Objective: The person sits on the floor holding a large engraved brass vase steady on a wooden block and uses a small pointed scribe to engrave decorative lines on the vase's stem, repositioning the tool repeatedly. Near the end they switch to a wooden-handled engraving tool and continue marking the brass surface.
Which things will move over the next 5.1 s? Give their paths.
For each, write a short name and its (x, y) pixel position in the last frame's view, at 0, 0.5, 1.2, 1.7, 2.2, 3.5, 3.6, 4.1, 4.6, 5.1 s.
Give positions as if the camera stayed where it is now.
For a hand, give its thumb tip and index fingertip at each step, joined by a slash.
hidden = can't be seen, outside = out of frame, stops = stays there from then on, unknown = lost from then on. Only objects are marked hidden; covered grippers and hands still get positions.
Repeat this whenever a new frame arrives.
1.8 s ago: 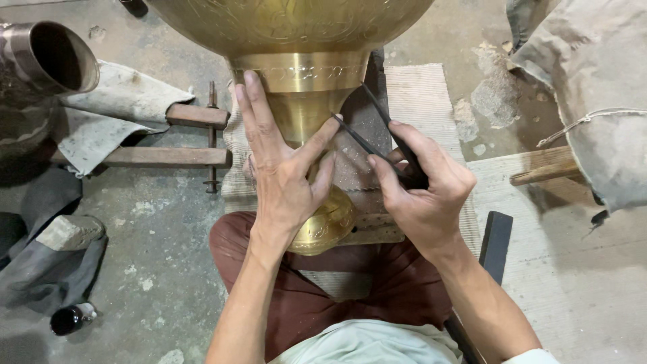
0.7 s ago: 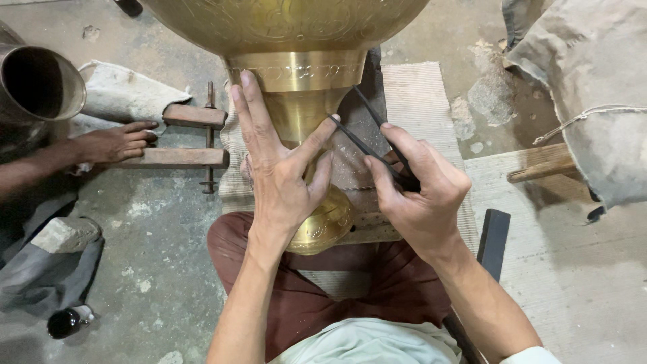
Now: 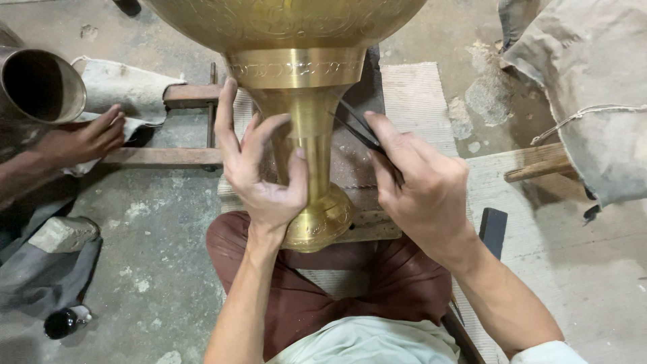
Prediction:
black metal two-pointed scribing divider: (370, 138) (373, 144) (384, 148) (384, 147) (361, 144) (356, 155) (355, 155) (354, 154) (352, 155) (346, 156)
left hand: (299, 150)/(292, 118) (333, 158)/(365, 87) (358, 132)/(386, 94) (363, 120)/(380, 105) (330, 163)/(292, 111) (311, 156)/(291, 118) (311, 150)/(292, 116) (313, 148)/(291, 120) (314, 142)/(290, 119) (307, 143)/(287, 120)
right hand: (376, 150)/(371, 115) (387, 157)/(362, 136) (388, 159)/(379, 151) (393, 154)/(381, 151) (356, 172)/(356, 137) (343, 178)/(362, 126) (342, 177)/(362, 126) (341, 177)/(360, 128) (336, 172)/(357, 129) (332, 172)/(353, 131)

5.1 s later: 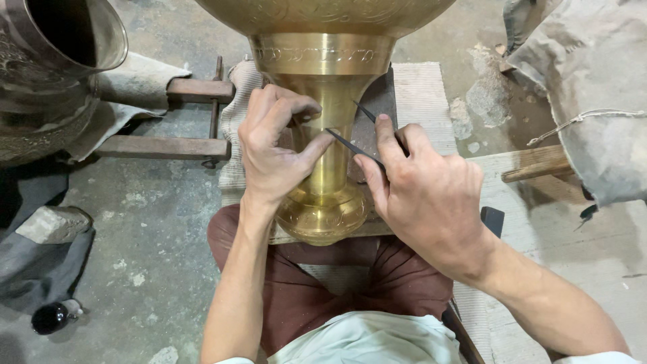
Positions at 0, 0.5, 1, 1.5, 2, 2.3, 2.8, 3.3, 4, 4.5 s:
black metal two-pointed scribing divider: (374, 146) (372, 147) (365, 146) (361, 150) (379, 144) (383, 141) (368, 146) (363, 149) (391, 139) (402, 126)
left hand: (330, 133)/(314, 107) (330, 130)/(314, 107) (329, 152)/(298, 119) (323, 157)/(292, 124) (325, 155)/(295, 121) (329, 153)/(289, 113) (335, 143)/(255, 78) (318, 146)/(276, 76) (331, 147)/(277, 76) (340, 141)/(295, 82)
right hand: (359, 161)/(382, 121) (358, 160)/(380, 120) (345, 159)/(374, 125) (349, 164)/(371, 123) (367, 163)/(380, 117) (373, 160)/(383, 115) (355, 158)/(378, 122) (349, 161)/(373, 124) (381, 158)/(386, 114) (398, 140)/(386, 107)

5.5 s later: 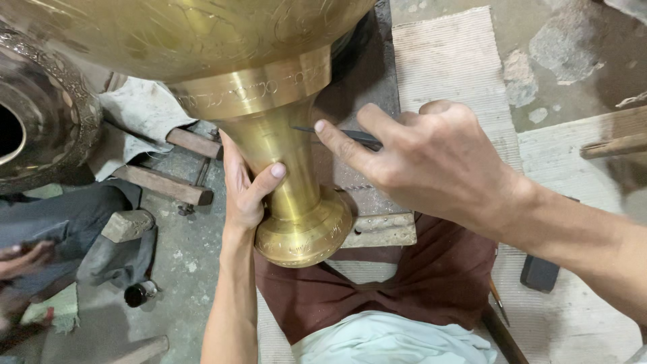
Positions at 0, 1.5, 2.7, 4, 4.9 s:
large engraved brass vase: (255, 88) (254, 73) (252, 84) stops
black metal two-pointed scribing divider: (354, 138) (284, 181) (339, 157) (351, 125) (349, 120)
left hand: (283, 170)/(250, 105) (277, 185)/(228, 99) (273, 135)/(266, 111) (287, 129)/(273, 110) (287, 128)/(271, 111)
right hand: (372, 139)/(328, 123) (289, 217)/(262, 168) (339, 177)/(314, 129) (379, 129)/(315, 115) (375, 125)/(315, 112)

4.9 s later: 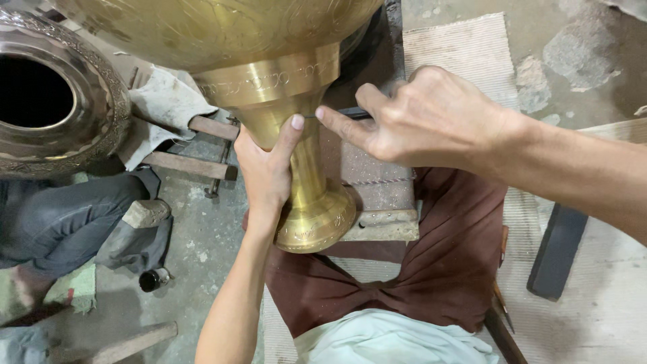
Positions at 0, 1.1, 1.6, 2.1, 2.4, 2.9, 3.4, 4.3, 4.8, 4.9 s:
large engraved brass vase: (269, 79) (267, 73) (272, 66) (271, 67) (257, 75) stops
black metal two-pointed scribing divider: (356, 113) hidden hidden (200, 9) (376, 163) (364, 161) (363, 160) (360, 163) (338, 162) (317, 146)
left hand: (297, 119)/(284, 105) (295, 148)/(266, 109) (243, 117)/(309, 113) (251, 130)/(240, 90) (326, 129)/(182, 81) (314, 122)/(183, 85) unknown

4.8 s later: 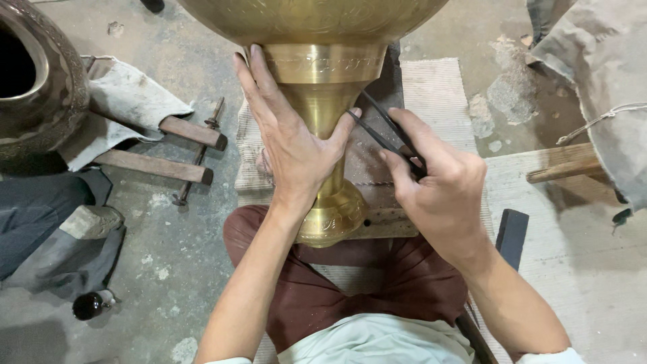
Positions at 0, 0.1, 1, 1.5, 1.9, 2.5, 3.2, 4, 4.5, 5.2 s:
large engraved brass vase: (318, 64) (317, 63) (313, 61) (316, 59) (315, 61) (314, 66) (312, 76) (306, 78) (312, 77) (317, 73)
black metal two-pointed scribing divider: (396, 144) (375, 129) (350, 144) (364, 135) (359, 138) (367, 138) (388, 134) (388, 116) (397, 131) (393, 132)
left hand: (354, 114)/(249, 60) (354, 114)/(247, 54) (340, 136)/(231, 77) (311, 143)/(243, 73) (304, 109)/(242, 75) (312, 108)/(235, 73) (339, 110)/(233, 74) (335, 113)/(235, 73) (342, 123)/(236, 77) (351, 113)/(238, 71)
right hand: (387, 150)/(394, 110) (391, 156)/(384, 111) (363, 180)/(332, 130) (386, 177)/(342, 131) (374, 181)/(341, 135) (364, 164)/(375, 118) (380, 157)/(370, 120) (401, 116)/(366, 108) (394, 152)/(379, 101) (390, 153)/(379, 113)

